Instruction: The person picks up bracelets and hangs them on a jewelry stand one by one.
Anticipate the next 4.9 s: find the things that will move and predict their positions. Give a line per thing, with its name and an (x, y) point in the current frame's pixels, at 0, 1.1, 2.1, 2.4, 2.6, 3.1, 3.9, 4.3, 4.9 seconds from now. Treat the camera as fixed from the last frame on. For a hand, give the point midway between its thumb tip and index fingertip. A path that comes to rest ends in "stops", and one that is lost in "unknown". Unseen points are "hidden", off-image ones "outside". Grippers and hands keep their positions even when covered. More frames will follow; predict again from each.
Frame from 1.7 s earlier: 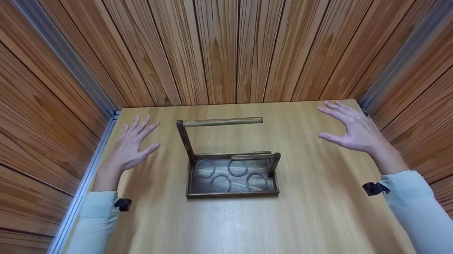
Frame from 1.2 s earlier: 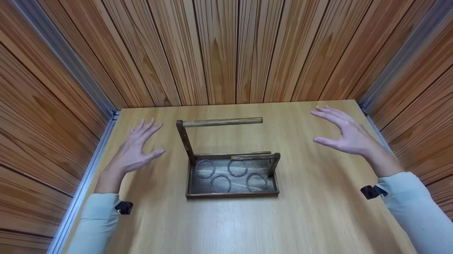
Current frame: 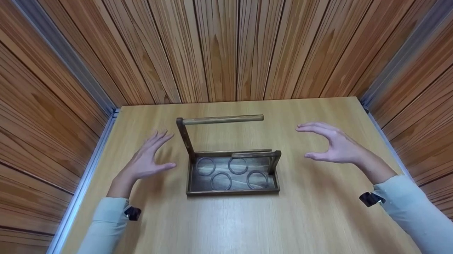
left hand: (178, 149) (189, 166) (192, 172) unknown
right hand: (305, 144) (293, 168) (283, 180) (282, 182) (278, 185) (267, 187) (260, 186) (256, 184) (254, 182)

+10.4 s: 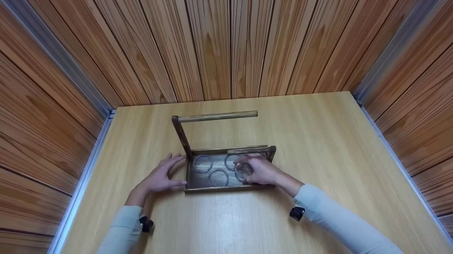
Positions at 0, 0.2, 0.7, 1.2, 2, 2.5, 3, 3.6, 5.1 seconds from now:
translucent pale purple bracelet: (243, 173) (243, 172) (244, 175) (247, 177) (257, 182) (262, 173) (268, 156) (271, 136) (267, 115)
right hand: (243, 173) (242, 173) (241, 176) (246, 179) (258, 184) (263, 176) (270, 158) (273, 138) (268, 117)

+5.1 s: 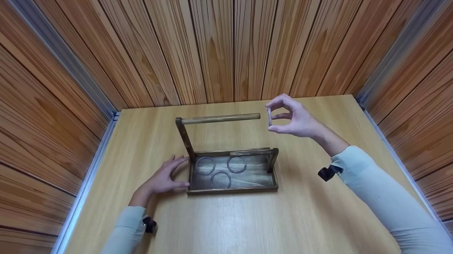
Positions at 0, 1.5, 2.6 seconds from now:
translucent pale purple bracelet: (270, 117) (245, 111) (229, 112)
right hand: (271, 120) (246, 114) (229, 115)

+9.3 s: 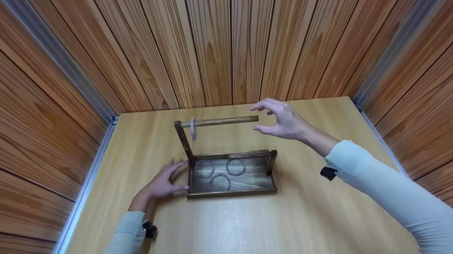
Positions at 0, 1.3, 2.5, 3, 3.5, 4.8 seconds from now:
right hand: (257, 120) (256, 168) (247, 190) (240, 190) (233, 187) (222, 185)

